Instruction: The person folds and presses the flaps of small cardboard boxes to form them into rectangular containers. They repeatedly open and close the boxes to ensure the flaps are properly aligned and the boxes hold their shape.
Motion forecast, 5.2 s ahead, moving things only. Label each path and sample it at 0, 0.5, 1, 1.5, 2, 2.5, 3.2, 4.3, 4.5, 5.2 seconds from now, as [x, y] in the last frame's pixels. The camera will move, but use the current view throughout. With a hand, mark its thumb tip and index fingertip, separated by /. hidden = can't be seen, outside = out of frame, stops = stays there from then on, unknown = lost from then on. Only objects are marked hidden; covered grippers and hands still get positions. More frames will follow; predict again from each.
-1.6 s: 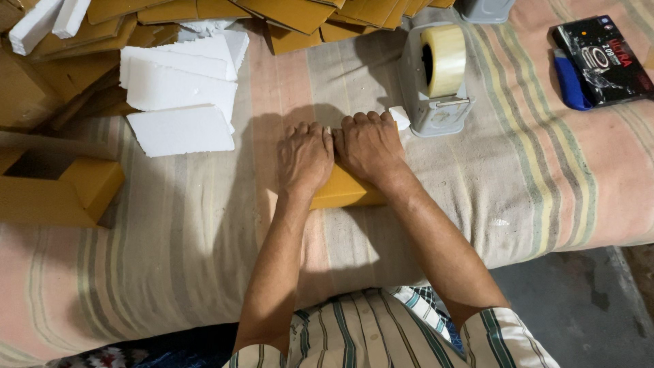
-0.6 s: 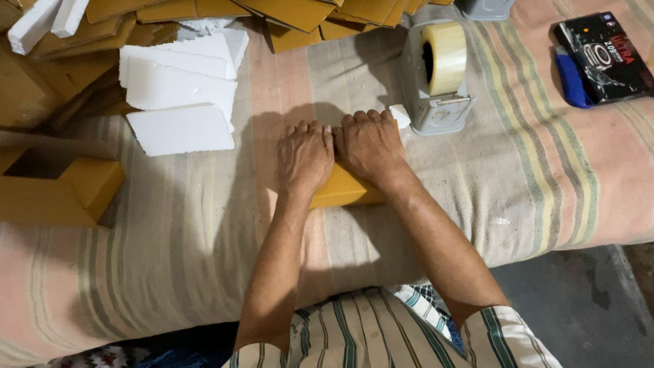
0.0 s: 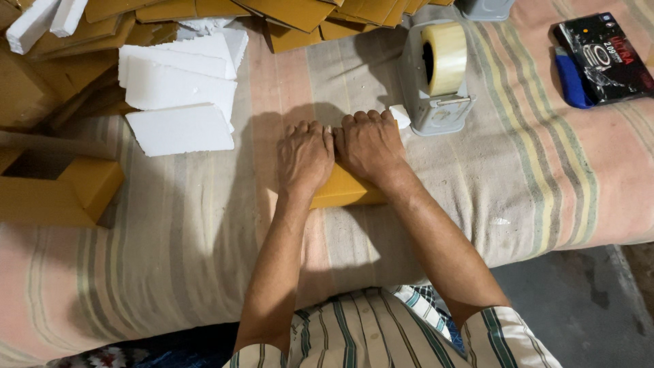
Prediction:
left hand: [327, 130]/[317, 135] [328, 131]/[317, 136] [328, 130]/[318, 134] [328, 130]/[317, 133] [329, 129]/[317, 134] [327, 129]/[317, 135] [328, 135]/[323, 126] [324, 129]/[315, 137] [328, 132]/[323, 130] [349, 196]/[326, 153]
right hand: [335, 131]/[353, 133] [335, 132]/[354, 132] [337, 131]/[352, 131] [335, 132]/[353, 132] [337, 132]/[354, 130] [335, 131]/[353, 131] [333, 134]/[350, 130] [354, 123]/[366, 127] [334, 141]/[344, 132] [349, 192]/[346, 128]

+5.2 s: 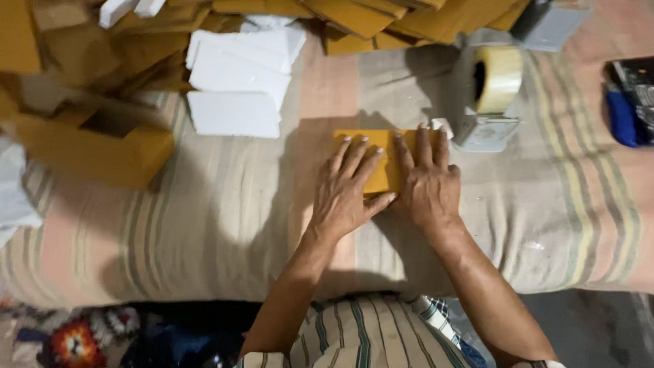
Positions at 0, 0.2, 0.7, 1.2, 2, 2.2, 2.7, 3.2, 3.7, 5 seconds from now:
small yellow cardboard box: [390, 163] [386, 165] [386, 166] [388, 165] [381, 170] [380, 167] [378, 169] [381, 166] [399, 118] [370, 181]
left hand: [388, 197]/[373, 152] [369, 207]/[347, 157] [365, 193]/[325, 130] [350, 177]/[347, 153] [357, 157]/[351, 129] [373, 147]/[367, 135] [370, 134]/[358, 128] [349, 133]/[341, 129] [367, 162]/[328, 99] [354, 178]/[347, 162]
right hand: [388, 193]/[398, 131] [378, 205]/[400, 146] [400, 199]/[426, 156] [345, 206]/[367, 167] [402, 163]/[421, 130] [382, 152]/[396, 124] [402, 134]/[414, 128] [424, 135]/[434, 126] [421, 166]/[458, 108] [374, 176]/[384, 158]

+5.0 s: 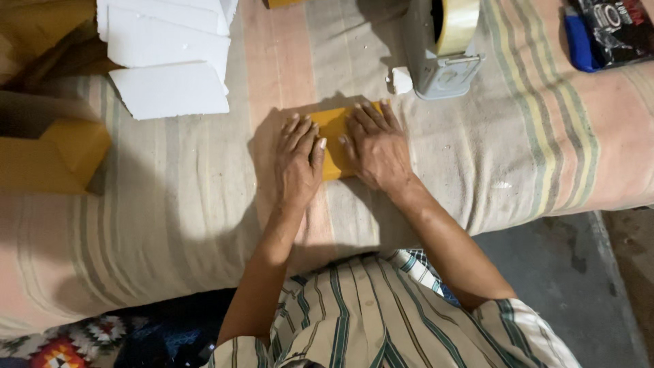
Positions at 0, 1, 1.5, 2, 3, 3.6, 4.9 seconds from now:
left hand: [320, 141]/[310, 124] [324, 107]/[315, 114] [330, 108]/[324, 113] [353, 110]/[345, 112] [313, 116]/[311, 106] [313, 109]/[308, 114] [326, 172]/[327, 122]
right hand: [340, 135]/[348, 115] [370, 110]/[382, 105] [355, 110]/[381, 102] [371, 104]/[385, 100] [342, 105]/[347, 105] [364, 96]/[373, 92] [342, 166]/[340, 121]

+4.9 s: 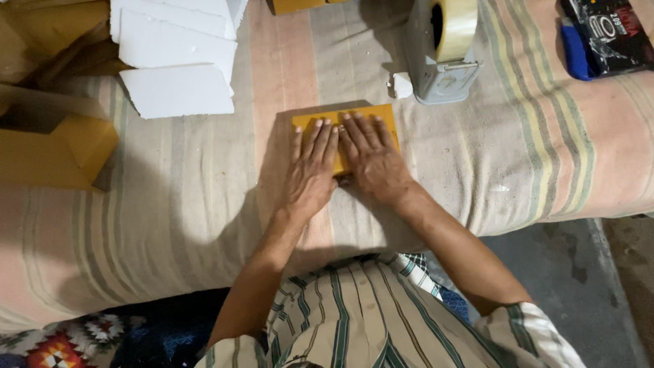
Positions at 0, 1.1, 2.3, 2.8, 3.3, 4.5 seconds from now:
left hand: [328, 175]/[330, 125] [337, 180]/[328, 127] [343, 167]/[320, 123] [307, 141]/[304, 124] [317, 137]/[286, 106] outside
right hand: [344, 169]/[343, 124] [341, 173]/[348, 123] [335, 177]/[347, 109] [361, 155]/[377, 119] [393, 140]/[404, 109] [375, 147]/[381, 125]

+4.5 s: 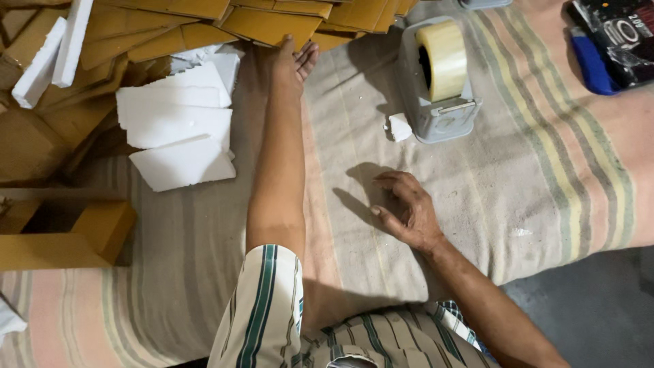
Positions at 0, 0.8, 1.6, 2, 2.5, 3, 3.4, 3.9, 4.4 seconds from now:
small yellow cardboard box: [270, 26] [353, 263] [322, 249] [309, 238] [308, 249] [326, 222] [326, 230] [327, 226] [339, 218]
left hand: [289, 10]/[303, 19] [250, 239]/[249, 237] [268, 228]/[257, 196] [262, 215]/[248, 178] [275, 221]/[267, 183] [304, 186]/[246, 160] [300, 199]/[292, 185] [311, 192]/[300, 179] [330, 165]/[309, 159]
right hand: [377, 211]/[381, 185] [461, 198]/[455, 160] [416, 164]/[403, 151] [462, 187]/[432, 152] [366, 223]/[384, 178] [401, 190]/[410, 144] [352, 186]/[364, 148] [353, 185]/[374, 145] [334, 165]/[356, 151]

